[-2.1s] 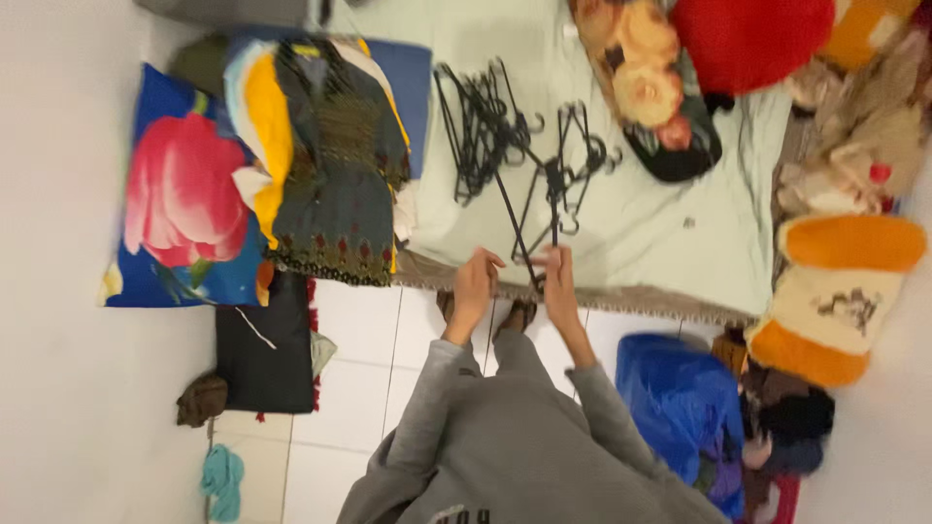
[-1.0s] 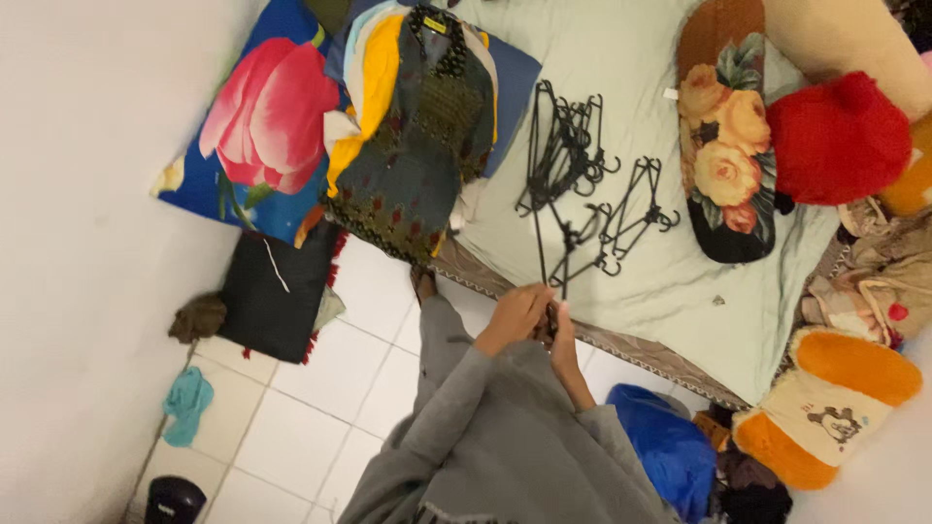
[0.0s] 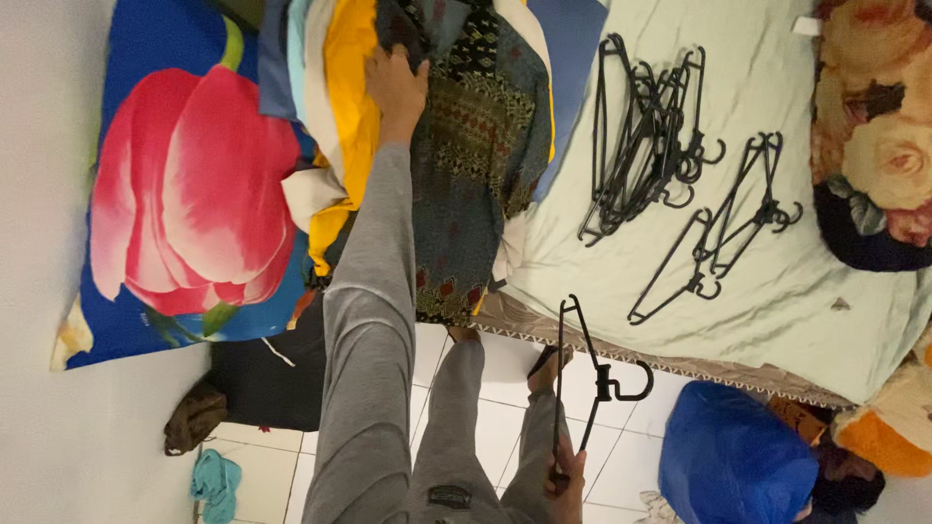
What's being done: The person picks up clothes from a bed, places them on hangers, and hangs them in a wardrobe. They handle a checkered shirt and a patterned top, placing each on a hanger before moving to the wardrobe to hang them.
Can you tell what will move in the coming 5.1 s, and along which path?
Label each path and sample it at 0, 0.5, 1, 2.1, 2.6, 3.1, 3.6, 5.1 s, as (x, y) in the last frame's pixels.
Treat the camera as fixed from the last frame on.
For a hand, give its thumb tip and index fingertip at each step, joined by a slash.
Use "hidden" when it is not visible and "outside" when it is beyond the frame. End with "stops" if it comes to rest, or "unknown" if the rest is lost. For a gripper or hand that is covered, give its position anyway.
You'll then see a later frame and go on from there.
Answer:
black plastic hanger: (585, 381) (606, 386) (804, 435) hidden hidden hidden outside outside
dark patterned batik shirt: (466, 146) (461, 182) (552, 369) outside outside outside outside (663, 469)
left hand: (417, 56)/(397, 48) (512, 195)/(507, 196) (698, 408)/(658, 386) outside outside outside outside outside
right hand: (587, 441)/(556, 426) (606, 462)/(568, 431) (703, 503)/(707, 469) outside outside outside outside outside

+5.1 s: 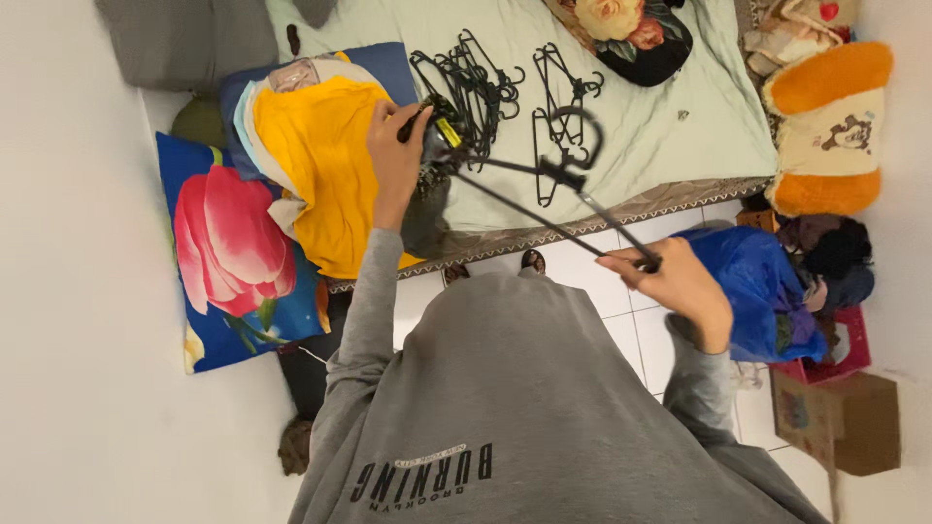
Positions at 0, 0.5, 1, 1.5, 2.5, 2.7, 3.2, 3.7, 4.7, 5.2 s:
black plastic hanger: (542, 186) (515, 132) (533, 144) (526, 127) (450, 181) (458, 203) (494, 199) (487, 196) (446, 207) (331, 207)
dark patterned batik shirt: (433, 167) (451, 142) (474, 119) (477, 188) (501, 167) (495, 184) (520, 169) (526, 168) (500, 168) (479, 138)
left hand: (428, 112)/(418, 110) (495, 127)/(479, 126) (531, 155)/(502, 154) (523, 131)/(491, 143) (433, 206)/(424, 189) (455, 208)/(447, 205) (476, 224)/(467, 222) (475, 209)/(465, 207) (458, 191)/(446, 203) (344, 178)/(334, 188)
right hand: (607, 263)/(606, 257) (522, 218)/(523, 218) (525, 212)/(529, 202) (613, 149)/(649, 125) (560, 98)/(566, 84) (540, 126)/(550, 109) (582, 91)/(579, 76) (590, 107)/(589, 101) (610, 140)/(633, 101) (663, 65)/(654, 69)

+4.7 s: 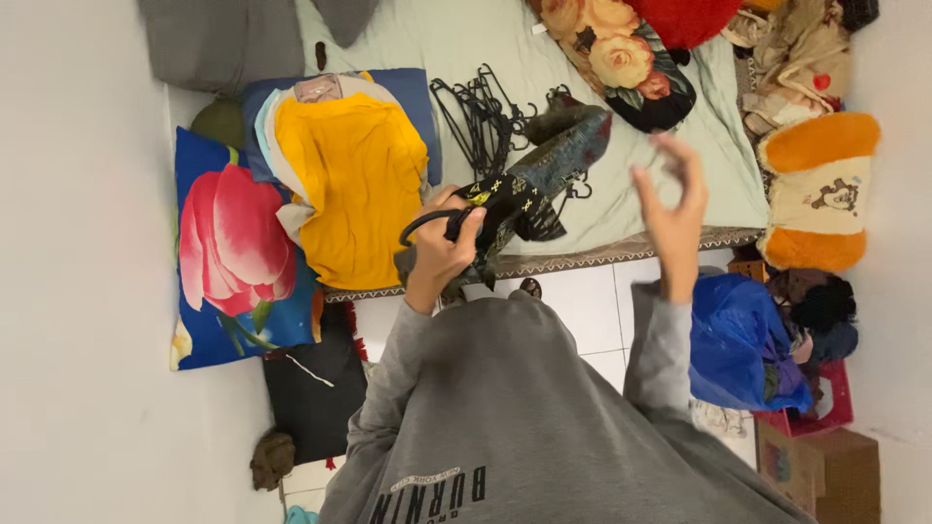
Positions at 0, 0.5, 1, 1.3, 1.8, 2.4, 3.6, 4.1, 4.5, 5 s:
black plastic hanger: (469, 221) (357, 210) (413, 188) (494, 135) (560, 115) (612, 123) (654, 119) (564, 112) (610, 121) (607, 105)
dark patterned batik shirt: (524, 189) (505, 161) (515, 192) (525, 186) (533, 189) (569, 194) (690, 172) (638, 166) (603, 189) (572, 171)
left hand: (482, 207)/(469, 217) (373, 184)/(362, 193) (423, 175)/(406, 190) (499, 163)/(470, 141) (470, 185)/(464, 132) (531, 156)/(525, 136) (621, 170)/(618, 154) (536, 173)/(533, 159) (539, 168)/(534, 154) (486, 215)/(481, 180)
right hand: (626, 174)/(651, 140) (680, 111)/(669, 114) (616, 166)/(666, 99) (563, 157)/(572, 143) (648, 129)/(651, 119) (635, 141)/(664, 121) (768, 108)/(744, 80) (752, 117)/(755, 96) (657, 138)/(661, 112) (651, 101)/(665, 82)

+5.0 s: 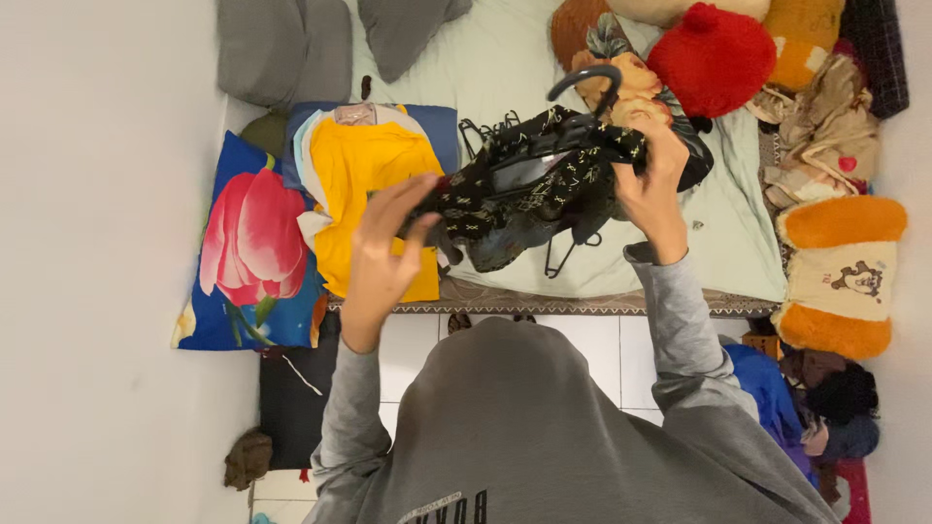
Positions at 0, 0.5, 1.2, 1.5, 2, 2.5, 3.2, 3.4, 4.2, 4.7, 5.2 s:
black plastic hanger: (561, 137) (534, 150) (515, 153) (556, 141) (551, 154) (448, 110) (526, 166) (554, 156) (648, 158) (575, 202) (430, 307)
dark patterned batik shirt: (527, 192) (511, 205) (506, 209) (526, 193) (530, 210) (517, 199) (511, 221) (529, 215) (633, 222) (585, 249) (454, 348)
left hand: (437, 217)/(432, 184) (427, 193)/(423, 181) (410, 210)/(428, 181) (431, 199)/(437, 180) (459, 187)/(484, 149) (373, 157)/(389, 118) (448, 201)/(468, 158) (467, 197)/(485, 145) (594, 203)/(602, 177) (526, 261)/(535, 243) (411, 406)/(395, 399)
right hand: (614, 142)/(626, 126) (598, 174)/(594, 157) (583, 176)/(601, 148) (618, 162)/(622, 134) (606, 208)/(637, 144) (685, 192)/(694, 191) (549, 183)/(567, 157) (582, 168)/(606, 155) (664, 165)/(684, 152) (616, 227)/(611, 182) (482, 285)/(466, 268)

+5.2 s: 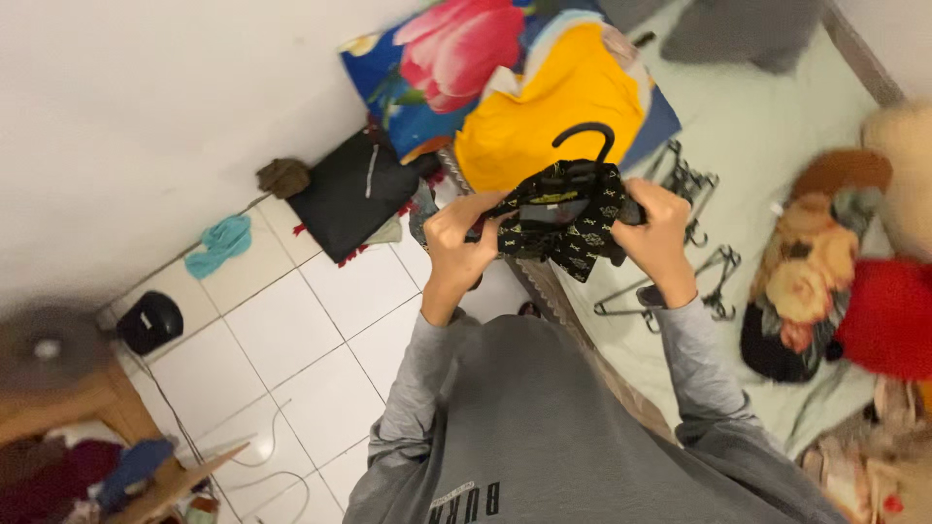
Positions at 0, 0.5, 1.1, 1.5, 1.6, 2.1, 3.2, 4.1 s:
black plastic hanger: (580, 175) (397, 144) (127, 212) outside outside outside outside outside
dark patterned batik shirt: (556, 221) (395, 204) (211, 246) (113, 334) (100, 367) outside outside outside
left hand: (495, 214)/(499, 194) (331, 249)/(295, 195) (146, 306)/(129, 301) (19, 459)/(11, 461) outside outside outside outside
right hand: (615, 213)/(622, 188) (456, 138)/(466, 131) (206, 163)/(158, 135) (144, 334)/(133, 304) (97, 354)/(111, 336) outside outside outside

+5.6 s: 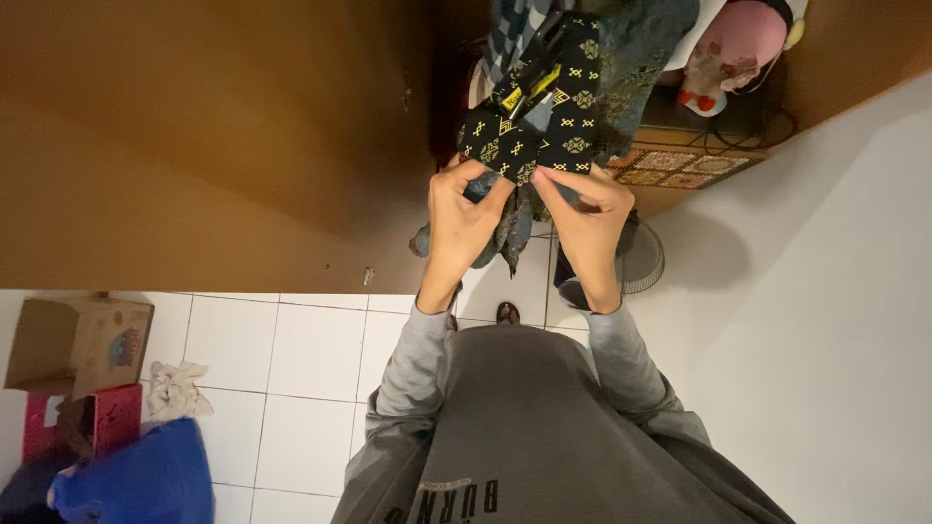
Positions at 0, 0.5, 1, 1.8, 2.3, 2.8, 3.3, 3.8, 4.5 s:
black plastic hanger: (532, 80) (511, 84) (515, 77) (497, 77) (530, 106) (551, 118) (582, 94) (575, 88) outside
dark patterned batik shirt: (539, 146) (528, 153) (521, 138) (513, 143) (509, 167) (531, 196) (535, 211) (553, 189) outside
left hand: (511, 176)/(509, 160) (507, 162)/(505, 164) (506, 156)/(508, 153) (476, 155)/(470, 155) (469, 188)/(454, 178) (484, 154)/(463, 130) (533, 132)/(520, 105) (505, 88)/(496, 70) (546, 31)/outside
right hand: (538, 177)/(547, 165) (518, 173)/(536, 155) (530, 170)/(538, 165) (498, 172)/(511, 160) (596, 129)/(608, 95) (627, 149)/(623, 126) (658, 127)/(665, 115) (656, 191)/(662, 155) outside

